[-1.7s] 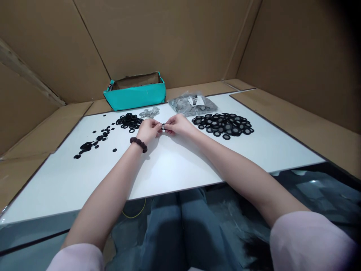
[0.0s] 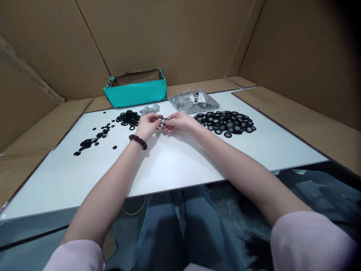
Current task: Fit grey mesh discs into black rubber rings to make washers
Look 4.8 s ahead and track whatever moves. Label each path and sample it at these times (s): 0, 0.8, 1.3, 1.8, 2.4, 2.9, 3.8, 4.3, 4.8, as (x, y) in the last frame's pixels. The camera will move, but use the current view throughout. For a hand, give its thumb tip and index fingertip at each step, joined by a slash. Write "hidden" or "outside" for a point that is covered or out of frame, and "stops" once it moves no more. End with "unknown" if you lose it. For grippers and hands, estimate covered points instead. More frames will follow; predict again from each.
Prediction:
left hand: (161, 122)/(164, 118) (164, 124)/(163, 125) (160, 120)/(163, 118) (160, 121)/(161, 123) stops
right hand: (159, 123)/(164, 123) (163, 126)/(167, 125) (159, 125)/(164, 125) (161, 123)/(166, 122) (160, 120)/(164, 119) (161, 120)/(164, 118) (160, 122)/(162, 119) (161, 120)/(162, 116) (161, 121)/(159, 118)

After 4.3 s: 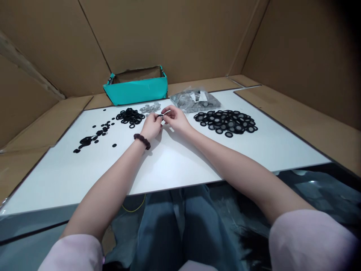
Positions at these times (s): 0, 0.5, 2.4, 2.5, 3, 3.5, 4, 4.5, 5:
left hand: (162, 118)/(161, 120) (160, 118)/(161, 120) (133, 131)/(131, 129) (133, 129)/(132, 128) (134, 111)/(133, 106) (134, 113)/(137, 104) stops

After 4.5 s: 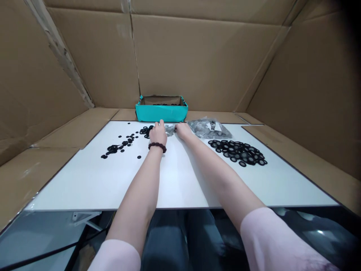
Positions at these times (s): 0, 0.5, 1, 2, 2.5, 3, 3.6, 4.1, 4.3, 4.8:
grey mesh disc: hidden hidden (183, 129) (192, 140) stops
left hand: (161, 130)/(162, 123) (160, 130)/(162, 123) (166, 130)/(169, 125) (188, 141)/(189, 140) (192, 145)/(192, 144) (191, 146)/(189, 144) (190, 144)/(189, 145) (192, 144)/(191, 146) (191, 143)/(191, 144) (188, 141)/(192, 140)
right hand: (176, 129)/(176, 130) (178, 127)/(177, 127) (184, 130)/(182, 130) (189, 144)/(191, 142) (188, 147)/(193, 148) (188, 144)/(193, 147) (187, 147)/(193, 148) (190, 144)/(193, 145) stops

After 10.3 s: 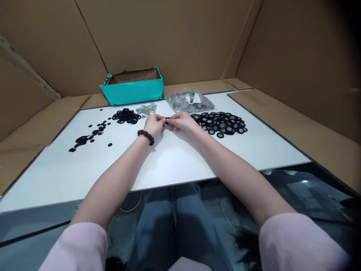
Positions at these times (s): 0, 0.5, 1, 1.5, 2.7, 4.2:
right hand: (166, 123)/(168, 123) (167, 122)/(169, 123) (165, 120)/(168, 120) (167, 120)/(168, 119) (165, 117)/(168, 117) (166, 115)/(166, 115)

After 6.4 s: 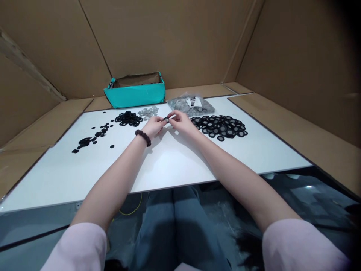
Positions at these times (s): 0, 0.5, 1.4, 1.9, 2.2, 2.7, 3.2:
left hand: (167, 123)/(165, 126) (167, 123)/(170, 117) (165, 127)/(174, 121) (121, 116)/(123, 116) (124, 120)/(126, 119) (125, 116)/(126, 113) (134, 119)/(134, 116)
right hand: (169, 123)/(167, 119) (167, 122)/(171, 123) (169, 125)/(170, 126) (207, 107)/(207, 109) (205, 105)/(204, 108) (168, 120)/(167, 121) (157, 113)/(153, 112)

